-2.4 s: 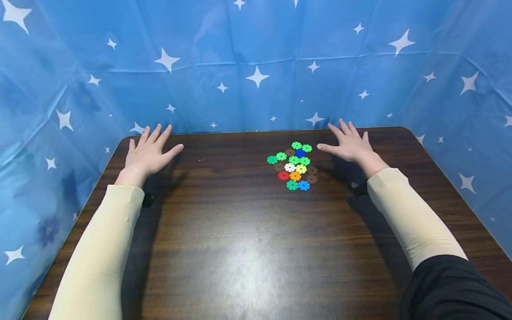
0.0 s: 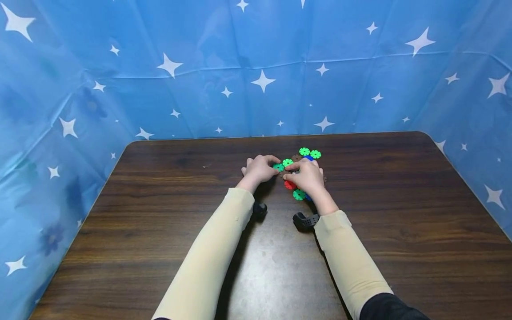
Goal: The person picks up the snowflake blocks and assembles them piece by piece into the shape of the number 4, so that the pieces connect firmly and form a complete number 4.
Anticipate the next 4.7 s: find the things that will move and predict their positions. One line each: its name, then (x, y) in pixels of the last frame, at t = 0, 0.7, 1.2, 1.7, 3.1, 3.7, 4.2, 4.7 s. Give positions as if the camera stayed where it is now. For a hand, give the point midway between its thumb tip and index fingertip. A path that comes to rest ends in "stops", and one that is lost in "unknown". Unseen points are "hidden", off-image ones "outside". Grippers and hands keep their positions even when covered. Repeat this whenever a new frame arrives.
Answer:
dark green snowflake block: (279, 166) (277, 168) (257, 158) (251, 161) (258, 167) stops
brown snowflake block: (286, 173) (285, 174) (282, 167) (275, 165) (268, 164) stops
left hand: (273, 165) (270, 166) (252, 158) (245, 159) (253, 166) (253, 166) (253, 168) (255, 164)
right hand: (277, 171) (278, 171) (275, 162) (269, 160) (264, 163) stops

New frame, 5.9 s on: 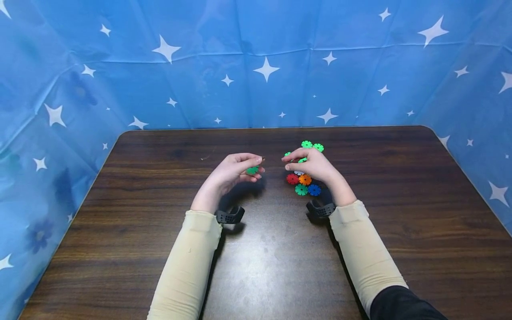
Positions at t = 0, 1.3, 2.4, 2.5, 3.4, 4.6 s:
brown snowflake block: (261, 161) (260, 161) (265, 158) (266, 158) (265, 163) (263, 172)
red snowflake block: (292, 179) (289, 179) (275, 154) (276, 154) (273, 158) (269, 165)
right hand: (277, 163) (280, 177) (270, 149) (270, 150) (267, 154) (264, 159)

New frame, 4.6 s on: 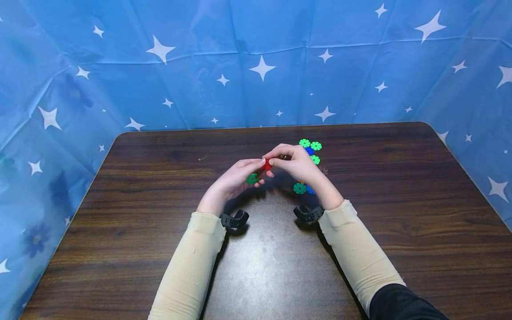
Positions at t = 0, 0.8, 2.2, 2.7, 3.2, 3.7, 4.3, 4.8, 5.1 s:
brown snowflake block: (260, 172) (254, 168) (251, 167) (251, 162) stops
red snowflake block: (266, 164) (261, 157) stops
white snowflake block: hidden (297, 169) (283, 147) (273, 149) stops
right hand: (262, 159) (286, 166) (274, 144) (266, 146) (263, 147) (261, 149) (264, 146) (279, 149) (280, 151)

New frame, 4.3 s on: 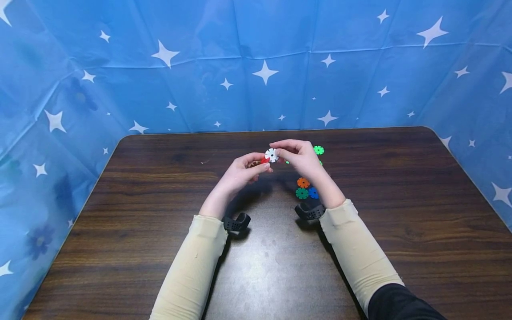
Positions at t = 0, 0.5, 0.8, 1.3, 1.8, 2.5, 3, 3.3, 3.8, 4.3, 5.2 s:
brown snowflake block: (254, 164) (255, 164) (254, 164) (255, 165) (255, 165) (253, 163) hidden hidden hidden hidden (259, 174)
light green snowflake block: (289, 160) (289, 160) (289, 160) (291, 162) (291, 162) (285, 145) (281, 147) (280, 150) (278, 151) stops
right hand: (267, 149) (281, 152) (283, 154) (281, 160) (281, 159) (278, 144) (275, 147) (274, 148) stops

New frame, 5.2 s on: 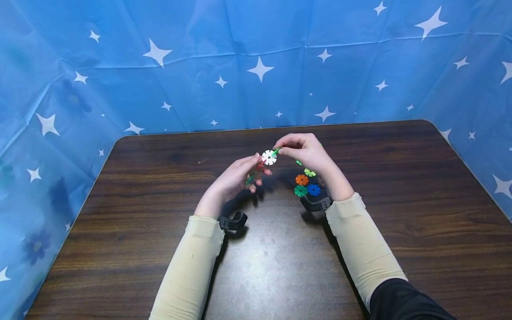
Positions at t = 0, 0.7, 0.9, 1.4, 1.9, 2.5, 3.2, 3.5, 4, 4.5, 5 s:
dark green snowflake block: (250, 180) (246, 189) (243, 190) hidden hidden hidden hidden hidden hidden hidden hidden
brown snowflake block: (256, 172) (250, 182) hidden hidden hidden hidden hidden hidden hidden hidden hidden
red snowflake block: (262, 165) (256, 175) hidden hidden hidden hidden hidden hidden hidden hidden hidden
white snowflake block: (269, 157) (264, 164) (261, 164) stops
light green snowflake block: (276, 152) (269, 160) (267, 158) (266, 153) (264, 151) (263, 150) (263, 151) (266, 152) stops
light green snowflake block: (300, 161) (300, 161) (300, 161) (300, 161) (300, 161) (300, 159) (300, 162) (294, 157) (281, 142) (274, 146) (273, 147)
right hand: (269, 150) (265, 157) (262, 156) (267, 145) (291, 158) (290, 158) (291, 162) (286, 154) (276, 138) (270, 143) (269, 145)

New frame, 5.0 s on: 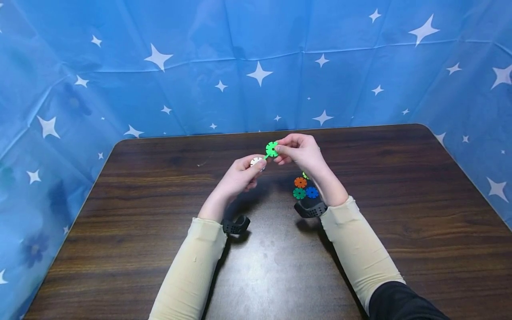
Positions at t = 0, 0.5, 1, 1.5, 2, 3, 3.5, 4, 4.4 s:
light green snowflake block: hidden hidden hidden (313, 164) (312, 164) (298, 139) (283, 138) (280, 142) (279, 142)
right hand: (268, 148) (267, 148) (272, 143) (301, 156) (303, 162) (291, 137) (277, 136) (274, 141) (274, 140)

